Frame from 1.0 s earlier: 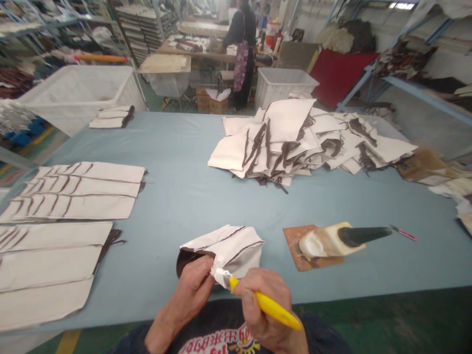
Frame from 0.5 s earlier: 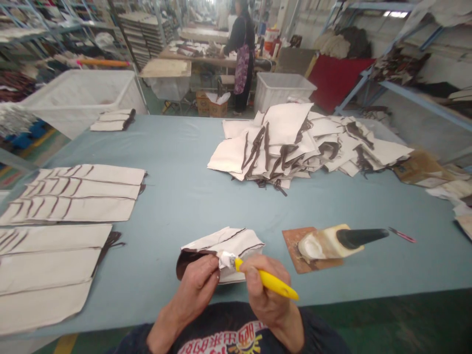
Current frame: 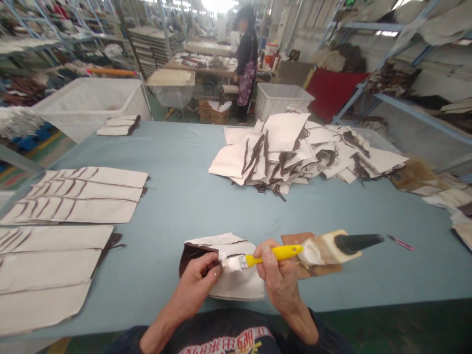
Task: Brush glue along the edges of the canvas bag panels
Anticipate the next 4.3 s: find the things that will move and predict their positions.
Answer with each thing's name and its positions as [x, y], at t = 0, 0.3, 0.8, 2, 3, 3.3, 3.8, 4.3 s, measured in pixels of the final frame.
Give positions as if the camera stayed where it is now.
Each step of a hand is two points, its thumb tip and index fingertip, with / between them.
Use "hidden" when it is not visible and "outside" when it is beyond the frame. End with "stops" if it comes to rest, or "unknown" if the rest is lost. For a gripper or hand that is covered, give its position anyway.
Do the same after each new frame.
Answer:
yellow-handled glue brush: [262, 258] [255, 254] [255, 258] [256, 232] [257, 284] [256, 287] [248, 314] [263, 293]
cream canvas bag panel with brown trim: [223, 265] [237, 290] [234, 297] [234, 267] [233, 261] [230, 260] [225, 262] [225, 261]
left hand: [222, 265]/[227, 267] [230, 270]/[234, 268] [227, 274]/[233, 272] [210, 252]/[219, 261] [219, 281]/[222, 295] [216, 282]/[221, 296] [220, 281]/[220, 297] [222, 279]/[224, 293]
right hand: [265, 247]/[255, 262] [257, 245]/[246, 255] [255, 255]/[245, 262] [254, 230]/[247, 230] [255, 272]/[245, 284] [254, 275]/[244, 288] [241, 295]/[235, 311] [251, 284]/[243, 298]

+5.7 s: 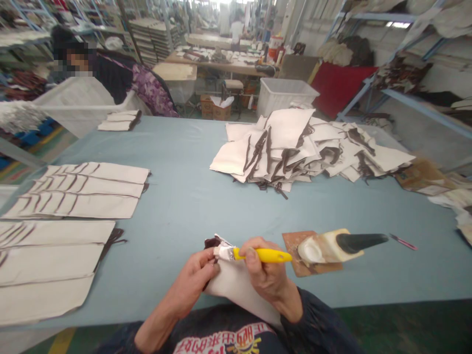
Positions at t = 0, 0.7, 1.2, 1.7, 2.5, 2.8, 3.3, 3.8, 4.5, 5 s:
yellow-handled glue brush: [251, 254] [252, 274] [253, 275] [256, 247] [268, 267] [253, 282] [262, 284] [257, 289] [268, 261] [260, 227]
cream canvas bag panel with brown trim: [236, 279] [233, 278] [229, 268] [233, 271] [227, 250] [211, 238] [217, 243] [218, 243] [208, 242] [242, 288]
left hand: [226, 265]/[235, 255] [223, 267]/[230, 257] [225, 266]/[233, 254] [220, 267]/[231, 269] [212, 267]/[222, 275] [213, 266]/[222, 275] [217, 268]/[224, 279] [219, 268]/[225, 278] [207, 257]/[213, 261] [214, 262]/[229, 248]
right hand: [252, 243]/[243, 252] [249, 271]/[244, 280] [249, 273]/[244, 282] [260, 238]/[249, 248] [257, 265]/[252, 266] [244, 280]/[240, 284] [247, 287]/[247, 285] [247, 290]/[242, 291] [272, 250]/[262, 264] [249, 224]/[248, 235]

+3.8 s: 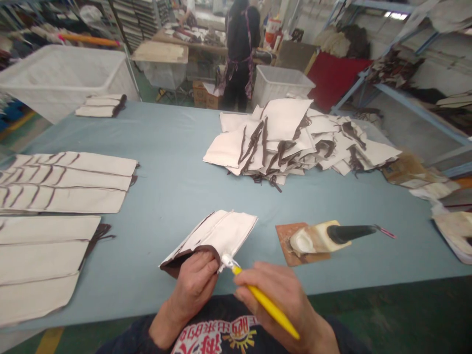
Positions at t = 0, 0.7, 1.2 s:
yellow-handled glue brush: [254, 290] [265, 257] [259, 225]
cream canvas bag panel with brown trim: [212, 239] [202, 238] [238, 287]
left hand: [213, 264]/[220, 275] [201, 254]/[207, 258] [209, 261]/[224, 245]
right hand: [244, 292]/[238, 292] [269, 247]/[258, 260] [248, 221]/[245, 233]

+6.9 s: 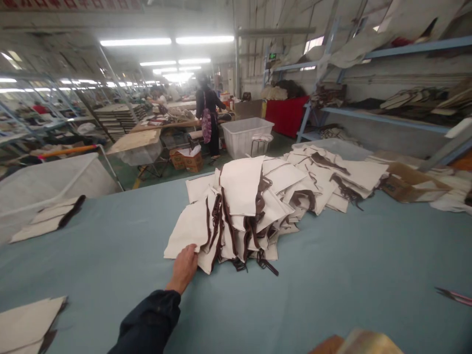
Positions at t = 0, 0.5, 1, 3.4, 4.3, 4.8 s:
cream canvas bag panel with brown trim: [189, 228] [151, 308] outside hidden hidden hidden
left hand: [195, 254]/[199, 248] [132, 346]/[145, 330] outside unknown

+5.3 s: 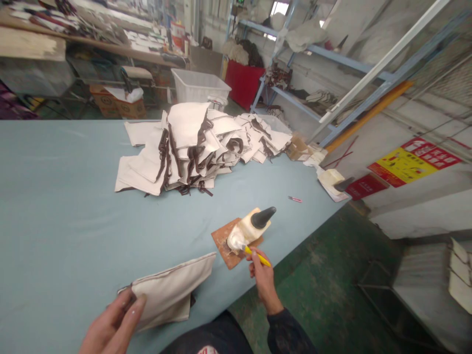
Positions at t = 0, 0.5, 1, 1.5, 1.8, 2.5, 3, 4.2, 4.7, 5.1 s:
yellow-handled glue brush: [254, 254] [262, 262] [223, 256] [178, 290] [186, 288] [186, 302] [209, 279] [180, 295] [187, 275] [194, 283]
cream canvas bag panel with brown trim: [168, 292] [169, 289] [160, 301] [163, 321] [167, 325] [168, 332] [168, 313] [152, 320] [159, 308] [118, 302]
left hand: [145, 298]/[148, 291] [150, 292]/[152, 287] [130, 304]/[148, 292] [125, 324]/[148, 298] [130, 332]/[152, 302] [130, 338]/[154, 303] [132, 342]/[153, 327] [116, 330]/[138, 297] [119, 330]/[138, 314] [115, 346]/[137, 345]
right hand: [254, 251]/[250, 250] [264, 258]/[261, 257] [232, 243]/[224, 251] [181, 283]/[173, 291] [187, 289]/[177, 292] [186, 301]/[175, 306] [215, 275]/[203, 281] [181, 295]/[171, 299] [194, 272]/[184, 281] [194, 265]/[190, 283]

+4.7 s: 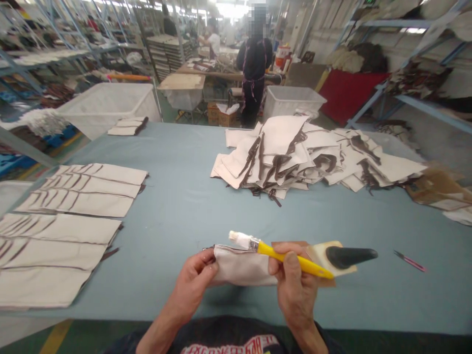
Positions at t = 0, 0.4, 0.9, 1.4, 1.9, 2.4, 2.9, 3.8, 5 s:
yellow-handled glue brush: [279, 255] [287, 263] [273, 264] [267, 266] [262, 262] [257, 224] [236, 227] [259, 242] [264, 249]
cream canvas bag panel with brown trim: [243, 266] [219, 245] [224, 248] [224, 246] [225, 245] [221, 255] [215, 259] [238, 277] [240, 286]
left hand: [221, 263]/[229, 261] [215, 271]/[226, 281] [217, 271]/[228, 282] [217, 268]/[227, 280] [217, 268]/[230, 277] [224, 279]/[231, 292] [222, 252]/[228, 244] [232, 260]/[234, 254] [229, 266]/[234, 265]
right hand: [288, 255]/[273, 258] [293, 249]/[279, 262] [276, 247]/[269, 267] [276, 244]/[269, 264] [274, 240]/[266, 257] [254, 226]/[249, 222] [236, 229]/[230, 224] [258, 235]/[249, 244] [268, 246]/[255, 249]

